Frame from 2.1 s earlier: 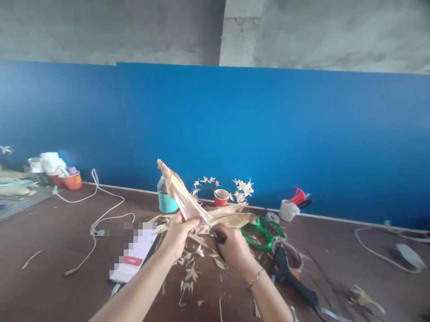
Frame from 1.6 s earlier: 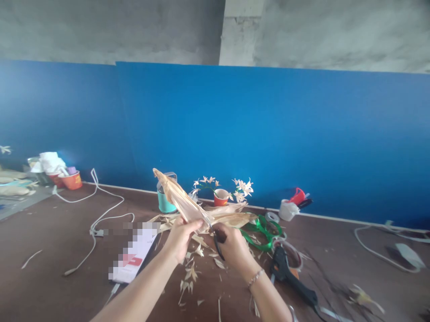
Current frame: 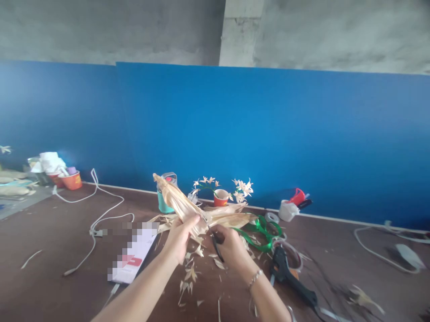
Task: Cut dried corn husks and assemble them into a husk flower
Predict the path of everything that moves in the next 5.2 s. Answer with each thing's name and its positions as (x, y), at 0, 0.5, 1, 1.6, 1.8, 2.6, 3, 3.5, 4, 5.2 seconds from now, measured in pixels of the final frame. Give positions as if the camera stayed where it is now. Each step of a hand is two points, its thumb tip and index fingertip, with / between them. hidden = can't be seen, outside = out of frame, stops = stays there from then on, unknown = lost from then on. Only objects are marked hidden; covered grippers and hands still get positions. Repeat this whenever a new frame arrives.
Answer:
large dried corn husk: (180, 202) (173, 194) (174, 196) (175, 196) (179, 198) (186, 199) (187, 199) (189, 201) (176, 197) (185, 203)
black-handled scissors: (214, 237) (215, 238) (217, 239) (217, 239) (217, 239) (219, 242) (219, 243) (221, 243) (228, 261) (224, 232)
left hand: (201, 216)/(200, 213) (194, 211)/(192, 208) (195, 214)/(193, 211) (194, 213)/(193, 212) (196, 216)/(195, 213) (198, 220)/(198, 213) (198, 221)/(199, 213) (199, 223)/(201, 217) (196, 213)/(194, 211) (207, 223)/(206, 221)
right hand: (208, 242)/(207, 238) (211, 251)/(214, 257) stops

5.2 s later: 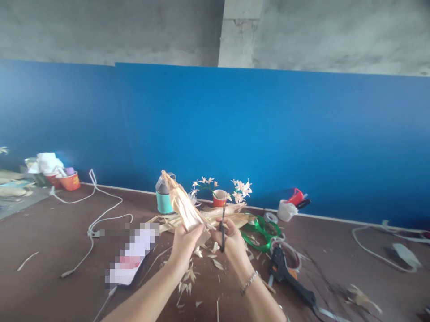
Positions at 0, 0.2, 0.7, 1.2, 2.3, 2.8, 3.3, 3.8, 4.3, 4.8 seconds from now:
large dried corn husk: (183, 203) (184, 202) (195, 215) (193, 219) stops
black-handled scissors: (222, 233) (222, 231) (229, 228) (225, 230) (229, 233) (231, 234) stops
thin wooden stick: hidden hidden hidden hidden (230, 252) (219, 226) (205, 239) (218, 218) (206, 236) (207, 235)
small corn husk flower cutout: (211, 229) (213, 227) (221, 230) (212, 229) (206, 226) (204, 232) (205, 243) (202, 238) (204, 235) (204, 235)
left hand: (206, 223)/(205, 222) (206, 224)/(206, 222) (198, 226)/(194, 215) (204, 232)/(211, 231) (209, 227)/(207, 229) (205, 235)/(204, 238) (206, 241)/(205, 245) (205, 238)/(202, 246) (203, 237)/(204, 238) (203, 236)/(203, 241)
right hand: (210, 230)/(217, 222) (209, 232)/(217, 224) (217, 227)/(223, 219) (212, 230)/(217, 224) (237, 240)/(231, 236) (228, 236)/(222, 236) (209, 243)/(201, 243) (221, 239)/(213, 224) (207, 241)/(200, 237) (208, 241)/(199, 235)

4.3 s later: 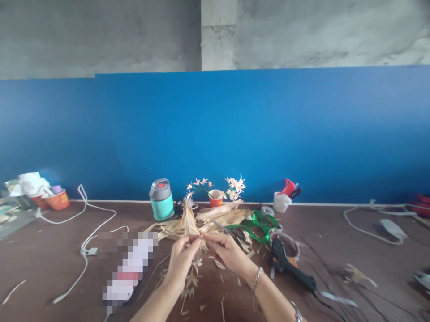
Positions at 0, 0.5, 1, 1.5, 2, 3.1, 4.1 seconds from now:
thin wooden stick: (205, 237) (206, 236) (217, 215) (211, 223) (209, 224) (203, 235) (214, 232)
small corn husk flower cutout: (202, 237) (203, 236) (202, 237) (204, 240) (203, 237) (202, 236) (204, 250)
left hand: (202, 238)/(203, 240) (202, 238)/(202, 243) (203, 238)/(202, 244) (205, 242)/(205, 244) (204, 238)/(202, 244) (203, 239)/(201, 248) (205, 251)/(206, 258)
right hand: (206, 242)/(199, 239) (206, 242)/(198, 238) (220, 228)/(215, 223) (210, 239)/(213, 245) (207, 240)/(208, 246) (207, 239)/(199, 237) (218, 245)/(222, 255)

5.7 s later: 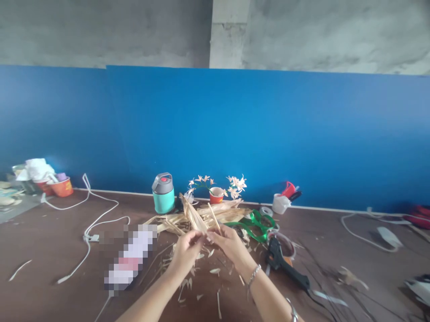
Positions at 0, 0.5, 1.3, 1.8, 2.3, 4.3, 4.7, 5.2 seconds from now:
thin wooden stick: (215, 219) (220, 215) (203, 232) (208, 221) (200, 228) (211, 225) (208, 224) (209, 229)
small corn husk flower cutout: (205, 235) (212, 239) (202, 237) (197, 233) (200, 236) (201, 248) (206, 237) (207, 236)
left hand: (206, 236)/(209, 239) (209, 237)/(211, 241) (200, 234)/(200, 241) (199, 231)/(200, 237) (199, 234)/(200, 240) (204, 252)/(203, 256) (203, 238)/(205, 242) (208, 240)/(209, 241)
right hand: (208, 234)/(209, 236) (211, 230)/(214, 233) (205, 238)/(196, 233) (216, 231)/(210, 221) (212, 240)/(200, 229) (210, 240)/(217, 246) (208, 240)/(214, 246) (210, 236)/(207, 237)

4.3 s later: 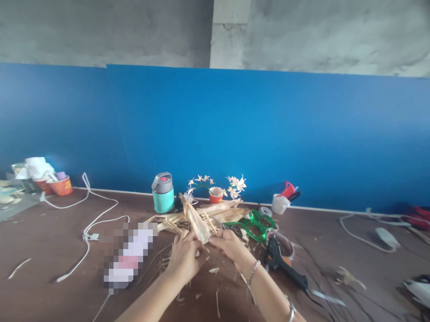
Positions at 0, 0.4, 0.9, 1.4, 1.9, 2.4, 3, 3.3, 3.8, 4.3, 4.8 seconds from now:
thin wooden stick: (210, 224) (207, 224) (208, 228) (202, 226) (200, 229) (202, 231) (214, 223) (202, 229) (211, 222) (210, 252) (209, 246)
small corn husk flower cutout: (200, 248) (205, 237) (206, 235) (205, 237) (201, 236) (202, 236) (198, 232) (200, 234) (201, 233) (205, 254) (206, 250)
left hand: (203, 251)/(203, 256) (202, 237)/(205, 242) (207, 240)/(208, 241) (204, 233)/(204, 237) (200, 235)/(198, 241) (200, 234)/(199, 240) (199, 232)/(198, 242) (199, 233)/(198, 239) (199, 233)/(198, 242) (200, 255)/(203, 258) (204, 255)/(204, 258)
right hand: (209, 239)/(216, 246) (207, 240)/(213, 246) (210, 236)/(206, 237) (208, 231)/(203, 232) (205, 237)/(196, 235) (205, 240)/(197, 230) (216, 234)/(209, 218) (204, 239)/(197, 228) (217, 240)/(209, 223) (222, 267)/(217, 272) (220, 253)/(213, 252)

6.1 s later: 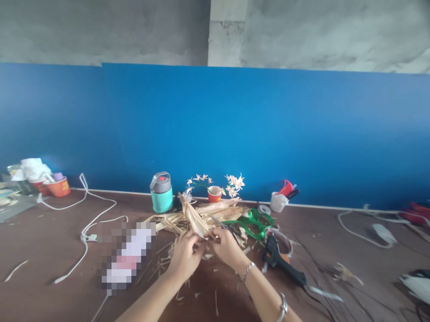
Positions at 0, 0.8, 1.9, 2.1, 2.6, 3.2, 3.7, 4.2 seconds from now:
thin wooden stick: (208, 233) (208, 228) (201, 231) (200, 230) (207, 234) (205, 232) (199, 230) (208, 232)
left hand: (202, 243)/(206, 245) (198, 237)/(199, 240) (197, 233)/(198, 236) (199, 232)/(199, 238) (201, 237)/(202, 241) (201, 232)/(201, 236) (200, 234)/(201, 238) (204, 236)/(205, 239)
right hand: (211, 242)/(205, 240) (211, 231)/(207, 238) (205, 240)/(196, 230) (211, 240)/(199, 230) (210, 235)/(209, 237) (206, 233)/(206, 238) (207, 238)/(195, 231) (209, 233)/(207, 229)

